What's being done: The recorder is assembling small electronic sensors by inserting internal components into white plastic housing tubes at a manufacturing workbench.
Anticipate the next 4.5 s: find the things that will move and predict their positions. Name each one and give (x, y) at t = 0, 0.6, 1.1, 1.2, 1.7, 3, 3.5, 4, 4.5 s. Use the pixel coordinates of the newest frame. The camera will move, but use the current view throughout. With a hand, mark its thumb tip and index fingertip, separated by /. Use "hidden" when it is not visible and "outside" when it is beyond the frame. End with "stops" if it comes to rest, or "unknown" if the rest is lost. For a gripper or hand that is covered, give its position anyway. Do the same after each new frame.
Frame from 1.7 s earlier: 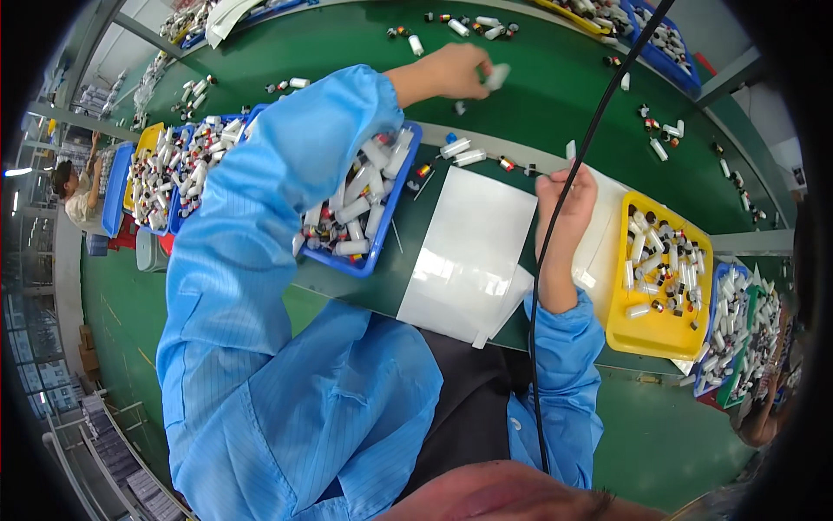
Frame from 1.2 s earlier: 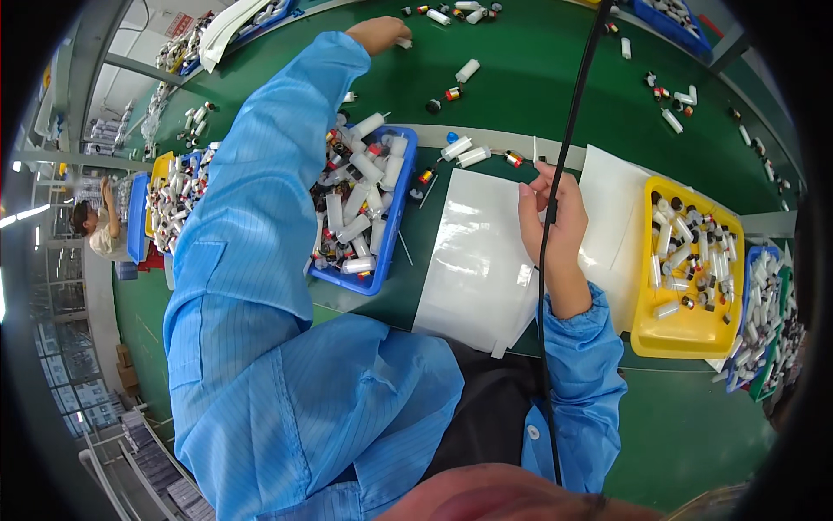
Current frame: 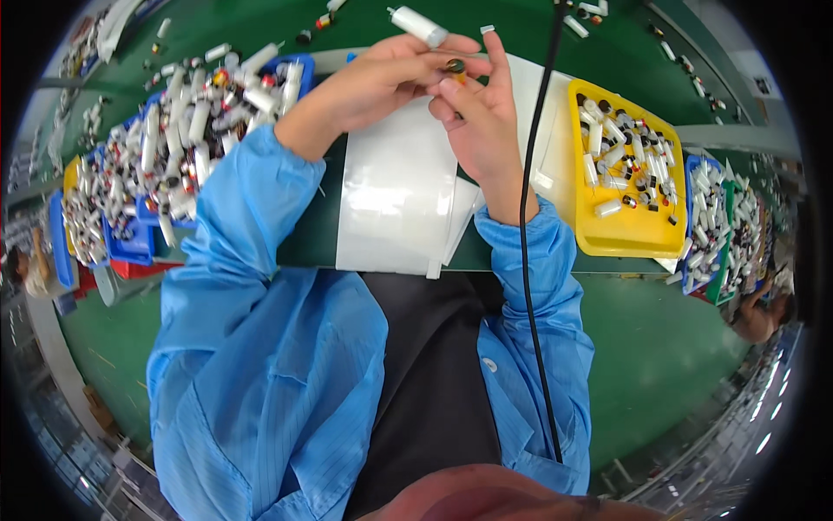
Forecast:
white tube sensor assembly: (418, 26) (402, 30) (412, 50) (413, 59) (411, 59) (486, 41) (466, 91) outside outside
small white adhesive strip: (488, 30) (487, 43) (448, 69) (451, 70) (452, 68) (462, 79) hidden hidden hidden
left hand: (441, 65)/(471, 46) (435, 46)/(450, 33) (439, 60)/(456, 51) (440, 63)/(459, 52) (444, 68)/(458, 53) (450, 75)/(466, 54) (451, 69)/(473, 35) outside outside
right hand: (454, 81)/(487, 35) (465, 75)/(494, 52) (461, 72)/(461, 71) (461, 72)/(461, 72) (456, 71)/(460, 70) (485, 69)/(484, 48) (458, 78)/(473, 60) (444, 255)/(434, 229) (444, 280)/(438, 271)

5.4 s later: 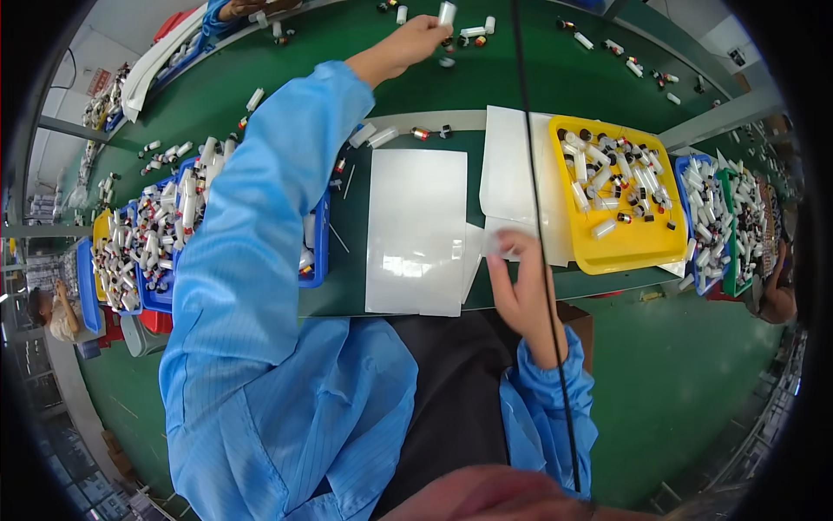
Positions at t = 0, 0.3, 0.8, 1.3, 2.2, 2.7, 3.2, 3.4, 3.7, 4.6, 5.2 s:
white tube sensor assembly: (446, 16) (428, 36) (418, 82) (416, 89) (422, 104) (418, 120) (357, 65) (270, 70) stops
stack of white label sheets: (416, 232) (416, 232) (416, 232) (416, 232) (416, 232) (416, 232) (416, 232) (416, 232) (423, 244) (375, 246) (430, 227)
small white adhesive strip: (495, 244) (492, 81) (468, 112) (463, 116) (453, 123) (459, 141) hidden hidden hidden hidden hidden
left hand: (451, 29)/(452, 34) (418, 35)/(449, 57) (441, 114)/(448, 94) (443, 119)/(454, 101) (447, 129)/(458, 110) (448, 126)/(464, 113) (368, 73)/(366, 49) (429, 174)/(430, 151) (437, 212)/(442, 174) (347, 170)/(358, 135) (411, 157)/(417, 159)
right hand: (492, 259)/(505, 237) (452, 132)/(484, 96) (450, 133)/(474, 115) (480, 113)/(471, 113) (462, 120)/(458, 121) (471, 118)/(463, 107) (437, 199)/(454, 149) (440, 202)/(453, 151) (450, 179)/(454, 162) (431, 179)/(434, 141) (473, 178)/(471, 171)

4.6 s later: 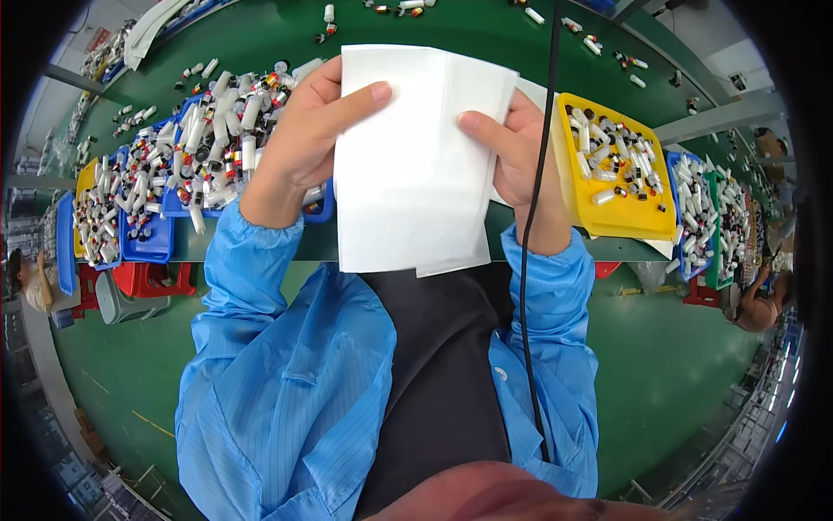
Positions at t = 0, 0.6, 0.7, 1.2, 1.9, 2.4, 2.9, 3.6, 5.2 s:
white tube sensor assembly: hidden hidden hidden hidden hidden hidden hidden outside (412, 44)
stack of white label sheets: (416, 159) (452, 166) (451, 156) (447, 177) (442, 190) (433, 190) (439, 182) stops
small white adhesive strip: hidden hidden hidden hidden hidden (414, 103) (452, 94) (458, 78) (488, 72)
left hand: (391, 89)/(398, 65) (438, 99)/(437, 107) (441, 79)/(445, 100) (439, 241)/(472, 196) (443, 255)/(470, 206) (439, 254)/(468, 203) (406, 133)/(412, 118) outside (450, 80)/(455, 62)
right hand: (467, 111)/(467, 83) (495, 125)/(490, 122) (497, 125)/(490, 112) (481, 151)/(499, 115) (427, 115)/(419, 108) (423, 110)/(424, 103) (448, 106)/(458, 93) (447, 105)/(465, 81) (464, 96)/(510, 69)

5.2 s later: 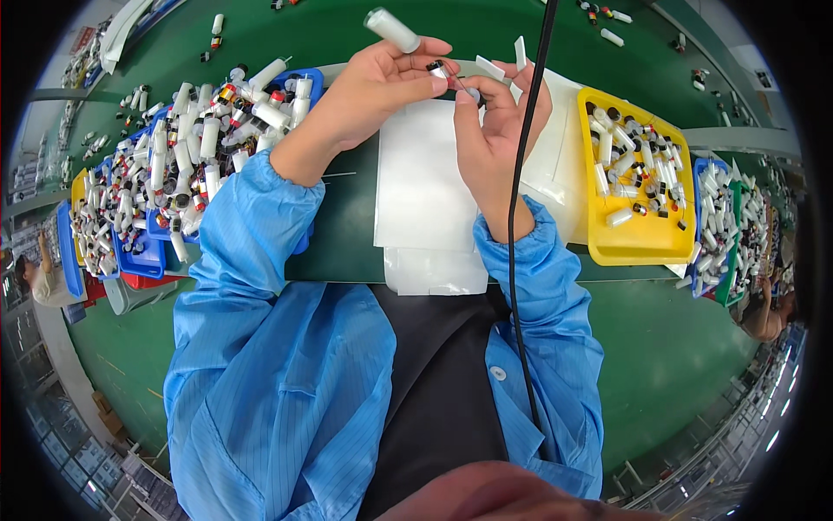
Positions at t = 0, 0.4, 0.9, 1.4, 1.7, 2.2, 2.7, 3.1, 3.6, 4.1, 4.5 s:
white tube sensor assembly: (392, 30) (388, 54) (409, 74) (400, 82) (403, 91) (706, 197) outside (216, 7) stops
white tube sensor assembly: hidden hidden hidden hidden hidden hidden outside outside outside (427, 26) (419, 20)
small white adhesive strip: (489, 68) (468, 74) (445, 79) (450, 75) (454, 76) hidden hidden hidden hidden hidden hidden
small white adhesive strip: (521, 52) (520, 41) (492, 43) (510, 48) (491, 36) (450, 45) (453, 82) (422, 104) (495, 54) (475, 53) (498, 62)
left hand: (439, 79)/(447, 51) (437, 77)/(447, 51) (445, 87)/(457, 63) (442, 80)/(458, 56) (443, 82)/(460, 54) (420, 97)/(426, 57) (279, 15)/outside outside outside (402, 17)/(450, 40) (452, 71)/(458, 43)
right hand: (458, 99)/(518, 64) (474, 79)/(518, 54) (452, 82)/(492, 55) (445, 93)/(498, 60) (462, 80)/(492, 47) (441, 85)/(451, 52) (460, 95)/(468, 89) (434, 118)/(442, 115) (449, 107)/(497, 65) (437, 100)/(481, 63) (463, 95)/(504, 72)

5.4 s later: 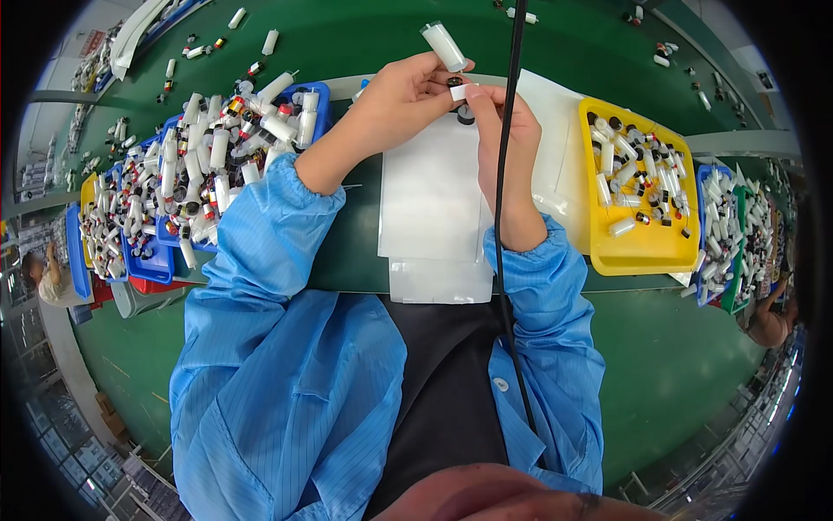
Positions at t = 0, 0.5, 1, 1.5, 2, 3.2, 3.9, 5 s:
white tube sensor assembly: (444, 47) (445, 52) (442, 51) (424, 20) hidden hidden hidden (235, 64)
white tube sensor assembly: hidden hidden hidden hidden outside outside (357, 44) (401, 59)
left hand: (454, 97)/(468, 67) (464, 102)/(478, 81) (463, 96)/(479, 71) (438, 48)/(449, 24) (321, 18)/outside (366, 1)/outside (354, 38)/(381, 35) (438, 94)/(442, 67)
right hand: (473, 89)/(471, 92) (478, 97)/(477, 97) (476, 92)/(490, 79) (506, 86)/(503, 68) (429, 131)/(426, 122) (422, 133)/(416, 124) (455, 109)/(481, 86) (444, 117)/(478, 95)

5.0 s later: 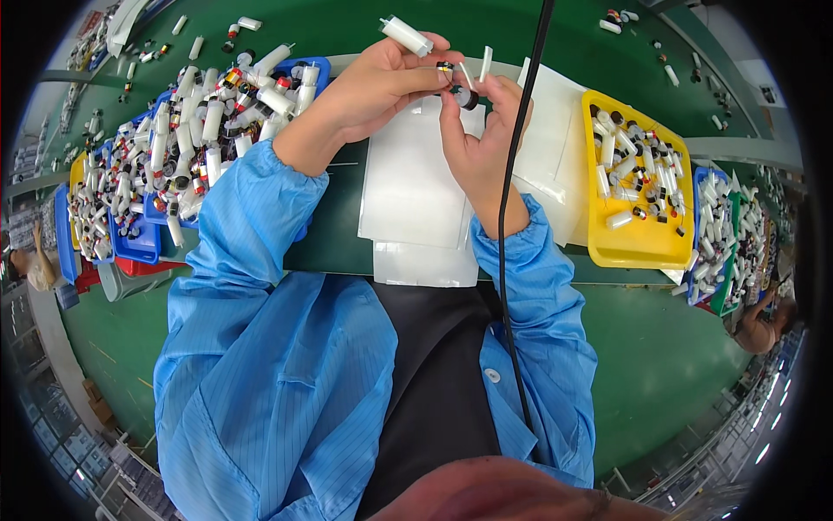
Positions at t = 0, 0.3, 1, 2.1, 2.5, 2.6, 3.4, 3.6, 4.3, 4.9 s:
white tube sensor assembly: (407, 36) (391, 32) (412, 51) outside hidden hidden hidden hidden hidden hidden
white tube sensor assembly: hidden hidden hidden outside outside outside (425, 31) (432, 28) (424, 47) (430, 61)
small white adhesive strip: (485, 63) (489, 65) (494, 46) (464, 70) (463, 76) (486, 65) (491, 45) (505, 48) (484, 70) (476, 72)
left hand: (443, 73)/(448, 47) (438, 67)/(443, 44) (448, 81)/(459, 61) outside outside outside (423, 26)/(459, 45) (454, 63)/(474, 53) (461, 72)/(475, 54) (468, 78)/(483, 61)
right hand: (447, 97)/(486, 76) (444, 100)/(482, 78) (466, 74)/(505, 56) (473, 78)/(478, 79) (472, 83)/(484, 78) (470, 87)/(501, 70) (449, 95)/(494, 60) (462, 89)/(503, 63) (501, 75)/(491, 71) (479, 78)/(483, 69)

